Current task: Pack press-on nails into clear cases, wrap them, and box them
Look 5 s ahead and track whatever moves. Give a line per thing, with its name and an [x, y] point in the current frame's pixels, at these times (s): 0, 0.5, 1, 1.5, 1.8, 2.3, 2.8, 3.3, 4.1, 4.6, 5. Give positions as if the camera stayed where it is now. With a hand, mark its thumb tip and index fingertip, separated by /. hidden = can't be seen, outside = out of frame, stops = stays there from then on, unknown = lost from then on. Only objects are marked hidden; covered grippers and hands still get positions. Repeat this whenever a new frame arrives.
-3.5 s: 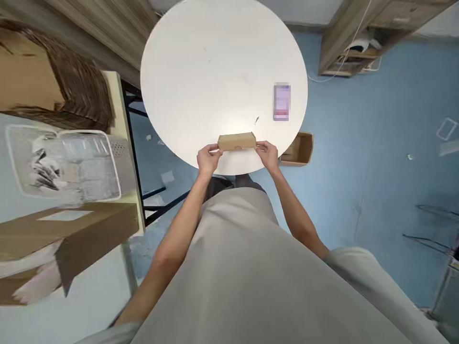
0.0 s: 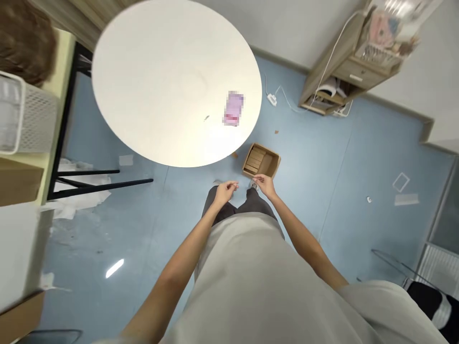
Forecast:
left hand: [238, 183]/[239, 184] [115, 180]/[132, 177] outside outside outside outside outside outside outside outside outside
right hand: [254, 177]/[253, 178] [170, 169]/[184, 170] outside/[49, 158] outside outside outside outside outside outside outside outside

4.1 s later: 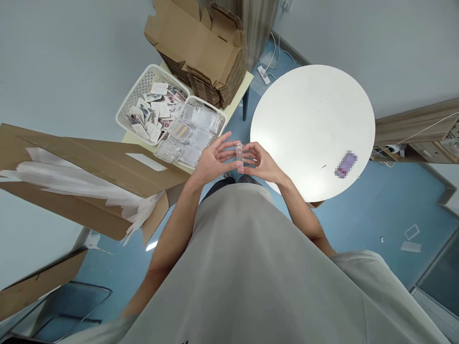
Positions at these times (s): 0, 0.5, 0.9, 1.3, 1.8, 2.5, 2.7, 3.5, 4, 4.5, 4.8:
clear hinged plastic case: [239, 156] [243, 166] [247, 163] [247, 168] [248, 173] [260, 152] [265, 148] [274, 133] [272, 137] [267, 140] [267, 140]
left hand: [243, 164]/[232, 133] [243, 171]/[236, 138] [241, 166]/[239, 139] [249, 175]/[238, 140] [247, 176]/[242, 151] [244, 157]/[246, 138] [251, 152]/[252, 138] [251, 127]/[247, 130] [237, 134]/[235, 135] [199, 131]/[207, 130] [182, 136]/[193, 135]
right hand: [237, 172]/[244, 152] [240, 188]/[241, 150] [242, 175]/[243, 150] [243, 177]/[243, 151] [249, 181]/[245, 158] [273, 153]/[262, 153] [265, 150]/[264, 148] [271, 136]/[272, 139] [274, 139]/[275, 143] [230, 101]/[236, 106] [162, 107]/[170, 104]

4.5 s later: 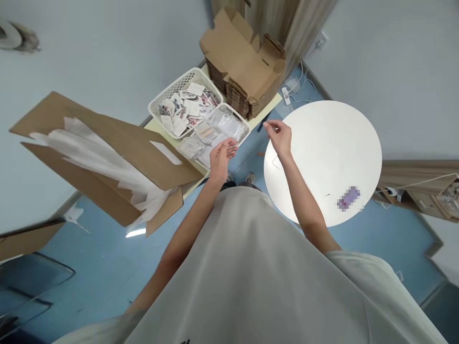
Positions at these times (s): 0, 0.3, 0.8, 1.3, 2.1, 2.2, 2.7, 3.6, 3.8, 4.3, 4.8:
white card of press-on nails: hidden hidden hidden [202, 112] [264, 161] [266, 156] [267, 153] [269, 160] stops
left hand: [228, 139]/[233, 140] [211, 140]/[219, 141] [201, 149]/[212, 147] [200, 149]/[212, 148] [259, 155]/[257, 156] [260, 152]/[257, 154] [260, 151]/[257, 152] [260, 153]/[258, 152] [263, 156]/[259, 158] [260, 157]/[256, 156] [263, 158]/[259, 149]
right hand: [263, 120]/[264, 124] [199, 110]/[206, 108] [193, 108]/[196, 109] [195, 109]/[198, 114] [264, 149]/[267, 149] [275, 145]/[276, 145] [275, 150]/[274, 150] [274, 156]/[272, 161] [272, 159]/[271, 165] [267, 164]/[265, 159] [274, 161]/[266, 159]

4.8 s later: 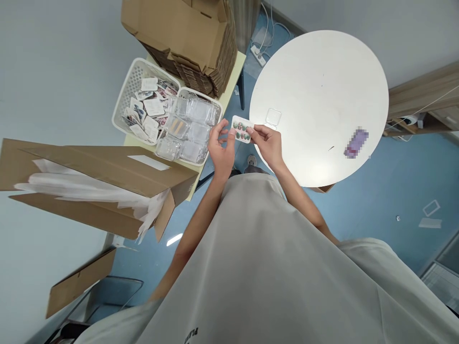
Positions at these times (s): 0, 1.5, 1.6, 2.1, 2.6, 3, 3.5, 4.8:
clear hinged plastic case: [273, 118] [273, 118] [273, 118] [273, 118] [273, 118] [273, 118] [273, 118] [270, 137]
white card of press-on nails: [242, 130] [253, 131] [254, 129] [251, 127] [265, 132] [272, 134] [272, 131] [269, 142]
left hand: [235, 128]/[230, 121] [242, 127]/[242, 127] [242, 125]/[245, 127] [245, 126]/[250, 127] [259, 131]/[255, 133] [265, 133]/[262, 136] [257, 131]/[257, 126] [265, 135]/[263, 132]
right hand: [247, 127]/[243, 129] [259, 124]/[257, 129] [258, 125]/[256, 130] [247, 132]/[248, 132] [272, 133]/[270, 134] [278, 135]/[276, 136] [273, 131]/[275, 134] [274, 136]/[274, 134]

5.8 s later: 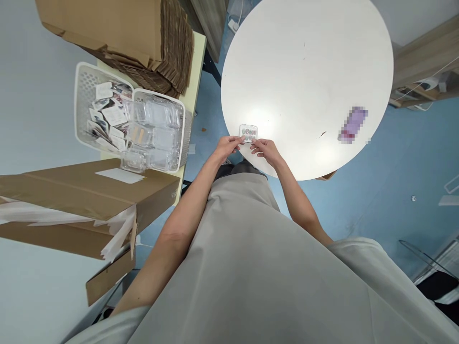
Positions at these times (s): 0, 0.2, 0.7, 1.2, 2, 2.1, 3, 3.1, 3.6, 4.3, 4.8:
clear hinged plastic case: [248, 133] [249, 133] [251, 113] [255, 116] stops
white card of press-on nails: [248, 134] [249, 134] [252, 114] stops
white translucent wrapping sheet: hidden hidden hidden hidden [55, 216] [64, 204] outside outside [202, 166] [303, 106] [297, 107]
left hand: [248, 134]/[243, 143] [249, 135]/[243, 144] [230, 131]/[232, 140] [193, 167]/[205, 166] [101, 282]/[103, 251] [105, 280]/[106, 248] [43, 340]/[31, 291] outside/[15, 290] [220, 205]/[224, 181] [299, 129]/[290, 132] [280, 118]/[277, 121]
right hand: [248, 136]/[253, 147] [248, 136]/[254, 147] [249, 115]/[256, 124] [251, 122]/[255, 128] [98, 217]/[91, 213] [117, 207]/[111, 202] outside/[7, 230] outside/[37, 228] [217, 194]/[226, 185] [289, 139]/[292, 136] [305, 129]/[303, 133]

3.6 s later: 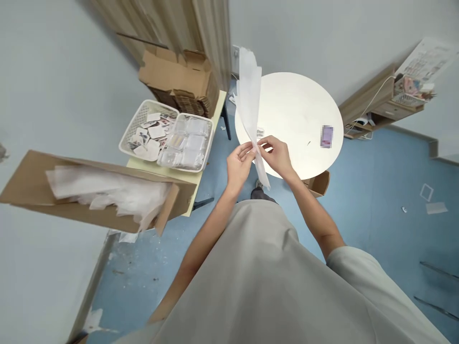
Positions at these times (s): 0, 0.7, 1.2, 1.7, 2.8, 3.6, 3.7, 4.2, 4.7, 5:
clear hinged plastic case: [260, 133] [260, 133] [260, 133] [260, 133] [278, 149] stops
white card of press-on nails: [260, 133] [260, 133] [260, 133] [260, 133] [278, 151] [276, 152] [273, 152] hidden hidden hidden
white translucent wrapping sheet: [250, 113] [293, 109] [287, 123] [283, 132] [286, 140] [281, 135] [278, 135] [273, 137] [274, 137] [277, 137]
left hand: [258, 145]/[254, 142] [294, 123]/[288, 129] [277, 131]/[275, 133] [269, 138]/[267, 138] [275, 157]/[280, 149] [275, 154]/[274, 147] [273, 146]/[271, 149] [267, 152]/[267, 153] [266, 151]/[264, 152] [271, 149]/[266, 156]
right hand: [253, 143]/[256, 147] [290, 128]/[290, 131] [296, 137]/[295, 141] [292, 143]/[293, 148] [293, 158]/[293, 160] [281, 153]/[281, 157] [275, 153]/[274, 156] [277, 154]/[278, 156] [274, 149]/[279, 155] [278, 145]/[284, 154]

